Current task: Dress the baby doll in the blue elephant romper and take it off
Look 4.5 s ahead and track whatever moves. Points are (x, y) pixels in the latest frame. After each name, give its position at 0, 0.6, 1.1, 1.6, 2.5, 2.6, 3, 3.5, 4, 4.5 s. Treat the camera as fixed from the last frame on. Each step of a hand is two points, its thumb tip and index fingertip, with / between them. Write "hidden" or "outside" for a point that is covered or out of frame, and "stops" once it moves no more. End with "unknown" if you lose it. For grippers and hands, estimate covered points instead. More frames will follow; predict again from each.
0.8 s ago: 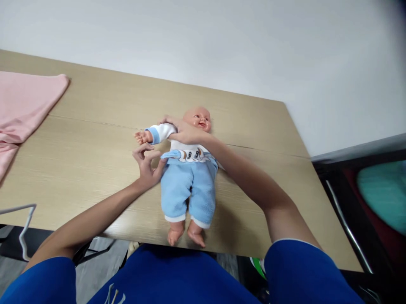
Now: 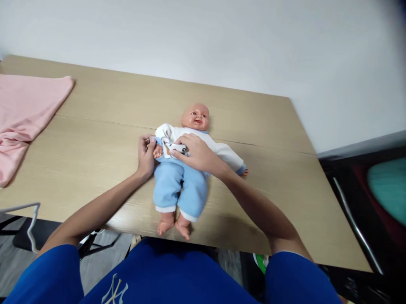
blue elephant romper: (181, 174) (183, 168) (186, 167) stops
left hand: (154, 138)/(152, 141) (163, 128)/(158, 131) (171, 124)/(164, 125) (167, 124)/(163, 124) (171, 127)/(166, 128) (171, 128)/(167, 129) (179, 130)/(174, 130) (176, 139)/(172, 134) (175, 139)/(167, 137) (193, 133)/(192, 125)
right hand: (171, 150)/(173, 147) (178, 144)/(179, 135) (186, 141)/(187, 132) (182, 133)/(185, 130) (179, 129)/(181, 133) (181, 129)/(183, 134) (185, 128)/(190, 135) (196, 134)/(201, 137) (222, 163)/(228, 150) (241, 157)/(247, 147)

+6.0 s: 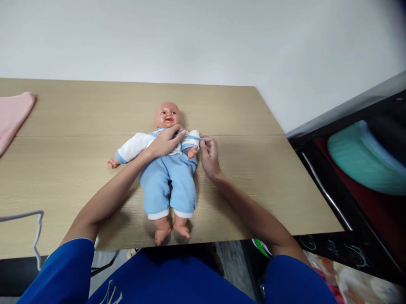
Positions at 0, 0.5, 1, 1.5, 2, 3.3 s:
left hand: (189, 133)/(182, 138) (181, 131)/(182, 129) (176, 132)/(180, 130) (180, 132)/(180, 127) (142, 153)/(146, 152) (163, 231)/(160, 211)
right hand: (201, 141)/(201, 143) (191, 130)/(193, 135) unknown

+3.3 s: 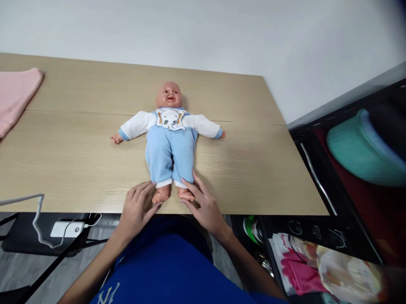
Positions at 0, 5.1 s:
right hand: (184, 199)/(182, 179) (182, 146)/(184, 144)

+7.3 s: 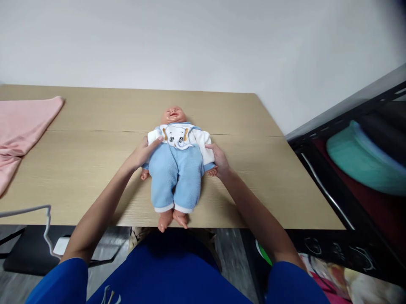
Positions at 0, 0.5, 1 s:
baby doll: (176, 152) (213, 259) (173, 267)
blue elephant romper: (176, 168) (221, 279) (195, 253)
right hand: (204, 143)/(199, 145) (273, 261)/(241, 202) outside/(173, 303)

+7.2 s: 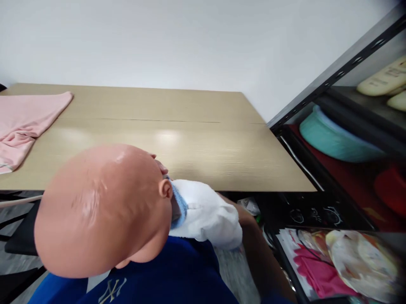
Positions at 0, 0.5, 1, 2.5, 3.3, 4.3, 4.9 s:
baby doll: hidden (173, 176) (172, 155) (172, 134) (173, 125) stops
blue elephant romper: hidden hidden (199, 162) (199, 162) (199, 162) (194, 207) (183, 205)

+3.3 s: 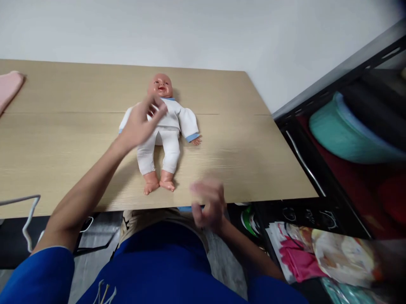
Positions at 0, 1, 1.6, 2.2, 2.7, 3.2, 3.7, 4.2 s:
blue elephant romper: (186, 209) (185, 221) (164, 283) (130, 294) (159, 236) (151, 235) (141, 234) (144, 225)
left hand: (166, 105)/(163, 110) (178, 205)/(175, 193) (156, 263)/(161, 229) (160, 224)/(155, 206) (150, 209)/(151, 180) (141, 200)/(153, 183) (133, 200)/(146, 183) (128, 208)/(144, 190)
right hand: (189, 200)/(189, 188) (201, 201)/(200, 195) (187, 243)/(189, 248) (179, 223)/(177, 209) (168, 202)/(165, 182) (163, 212)/(150, 188) (156, 203)/(147, 180) (161, 190)/(150, 180)

